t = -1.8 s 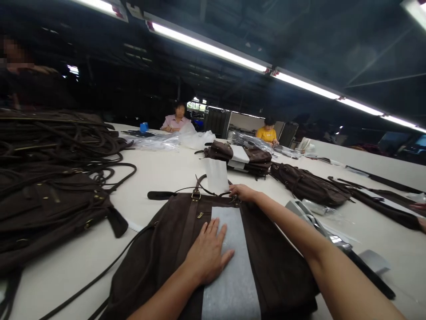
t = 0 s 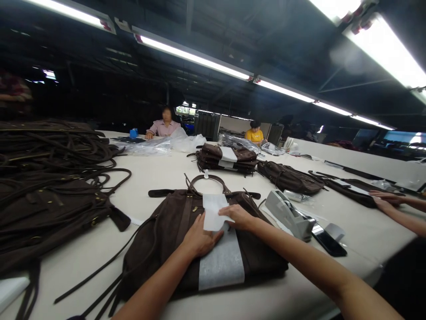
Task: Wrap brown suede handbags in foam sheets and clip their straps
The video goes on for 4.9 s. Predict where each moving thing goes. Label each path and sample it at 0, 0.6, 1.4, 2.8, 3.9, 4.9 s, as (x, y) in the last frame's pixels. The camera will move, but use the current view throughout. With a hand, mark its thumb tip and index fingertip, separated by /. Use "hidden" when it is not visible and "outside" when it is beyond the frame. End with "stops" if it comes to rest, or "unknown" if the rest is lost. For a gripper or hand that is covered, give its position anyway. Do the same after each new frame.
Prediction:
brown suede handbag: (203, 240) (204, 244) (203, 242) (205, 242) (202, 241) (197, 234)
left hand: (222, 232)/(220, 216) (211, 216)/(214, 208) (209, 221)/(207, 205) (210, 216)/(207, 206) (214, 219)/(215, 210) (226, 232)/(227, 224)
right hand: (225, 222)/(218, 219) (229, 235)/(220, 225) (241, 217)/(238, 216) (231, 221)/(234, 210) (227, 227)/(227, 217) (228, 228)/(226, 217)

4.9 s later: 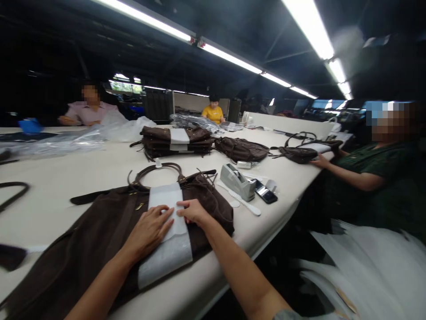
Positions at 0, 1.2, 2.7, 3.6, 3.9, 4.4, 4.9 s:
brown suede handbag: (136, 233) (147, 217) (143, 234) (148, 233) (147, 234) (146, 233) (146, 229)
white foam sheet: (166, 229) (169, 221) (168, 228) (168, 228) (167, 228) (171, 226) (168, 229)
clear tape strip: hidden hidden (263, 189) (180, 244) (180, 245) (182, 242) (182, 242)
left hand: (173, 219)/(176, 211) (175, 227)/(180, 212) (176, 227)/(179, 213) (177, 229)/(179, 213) (176, 226)/(179, 213) (177, 226)/(179, 213) (173, 223)/(179, 210)
right hand: (178, 214)/(178, 204) (245, 177)/(249, 180) (263, 194)/(262, 197) (175, 235)/(180, 234) (171, 240)/(183, 234) (186, 284)/(197, 280) (244, 176)/(248, 180)

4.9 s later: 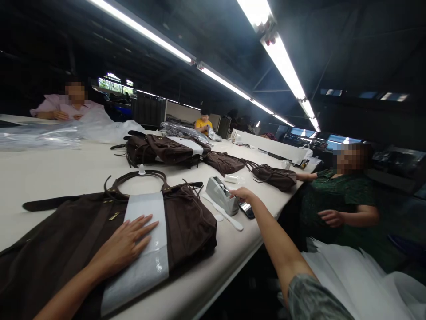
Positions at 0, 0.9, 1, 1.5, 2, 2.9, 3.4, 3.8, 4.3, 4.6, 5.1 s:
brown suede handbag: (116, 244) (121, 243) (120, 243) (125, 247) (122, 248) (123, 247) (116, 246) (119, 244) (122, 243) (124, 247) (126, 248)
white foam sheet: (143, 244) (146, 245) (144, 242) (142, 243) (135, 247) (130, 248) (143, 245) (144, 244) (146, 243) (146, 239) (138, 244)
clear tape strip: hidden (241, 202) (241, 205) (153, 256) (140, 256) (142, 260) stops
clear tape strip: hidden hidden hidden hidden hidden hidden hidden hidden (241, 201) (241, 205) (125, 267)
left hand: (150, 238)/(158, 223) (149, 239)/(156, 223) (150, 239)/(157, 223) (151, 239)/(159, 225) (149, 239)/(157, 226) (142, 238)/(156, 222) (144, 232)/(153, 221) (143, 236)/(151, 221) (143, 236)/(151, 222) (146, 237)/(152, 224) (135, 246)/(150, 226)
right hand: (229, 191)/(232, 195) (242, 203)/(241, 208) (243, 208)/(244, 214) (154, 250)/(155, 251) (144, 253)/(148, 244) (129, 277)/(128, 264) (233, 191)/(233, 191) (231, 193)/(233, 195) (241, 203)/(240, 208) (244, 209)/(244, 212) (121, 259)/(127, 260)

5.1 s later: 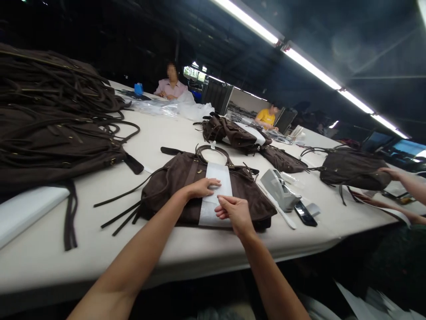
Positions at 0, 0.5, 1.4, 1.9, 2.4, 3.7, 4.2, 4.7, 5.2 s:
clear tape strip: (218, 202) (207, 200) stops
left hand: (212, 195)/(221, 186) (213, 195)/(221, 186) (211, 193)/(221, 187) (219, 191)/(222, 185) (219, 194)/(222, 187) (262, 194)/(248, 191) (248, 188)/(245, 188) (246, 179)/(244, 183) (255, 191)/(252, 189)
right hand: (218, 196)/(216, 199) (209, 197)/(209, 197) (207, 226)/(210, 224) (199, 232)/(204, 215) (280, 220)/(281, 205) (262, 203)/(262, 193) (258, 194)/(253, 191) (252, 187)/(255, 186) (247, 194)/(249, 194)

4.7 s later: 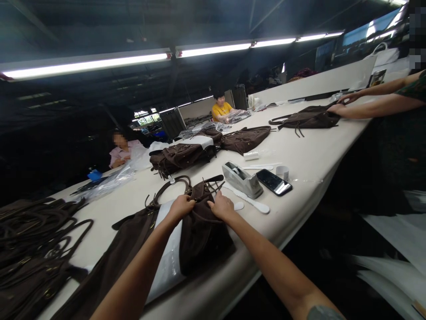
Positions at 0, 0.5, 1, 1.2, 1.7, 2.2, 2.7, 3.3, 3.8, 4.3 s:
brown suede handbag: (156, 249) (153, 248) (150, 256) (150, 257) (150, 258) (151, 259) (152, 258) (170, 251) (139, 271) (151, 267)
left hand: (193, 203)/(195, 207) (208, 208)/(208, 206) (226, 234)/(222, 222) (222, 241)/(215, 224) (224, 246)/(218, 228) (221, 256)/(224, 235) (221, 256)/(223, 235) (233, 255)/(226, 235) outside/(144, 311) outside/(58, 319)
right hand: (209, 203)/(215, 197) (208, 213)/(208, 214) unknown

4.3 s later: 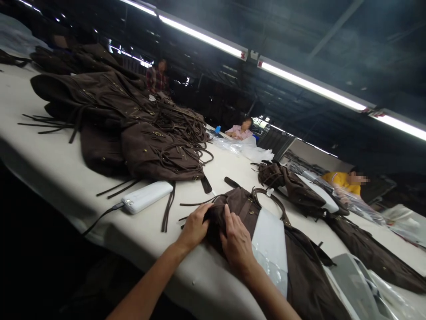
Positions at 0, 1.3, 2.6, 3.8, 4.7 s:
brown suede handbag: (266, 253) (270, 258) (282, 269) (278, 263) (271, 262)
left hand: (206, 220)/(215, 206) (211, 260)/(234, 239) (220, 264)/(225, 262) (244, 256)/(243, 239) (234, 276)/(235, 243)
right hand: (223, 232)/(224, 205) (232, 224)/(232, 203) (222, 244)/(219, 224) (228, 298)/(228, 268) (312, 319)/(306, 290)

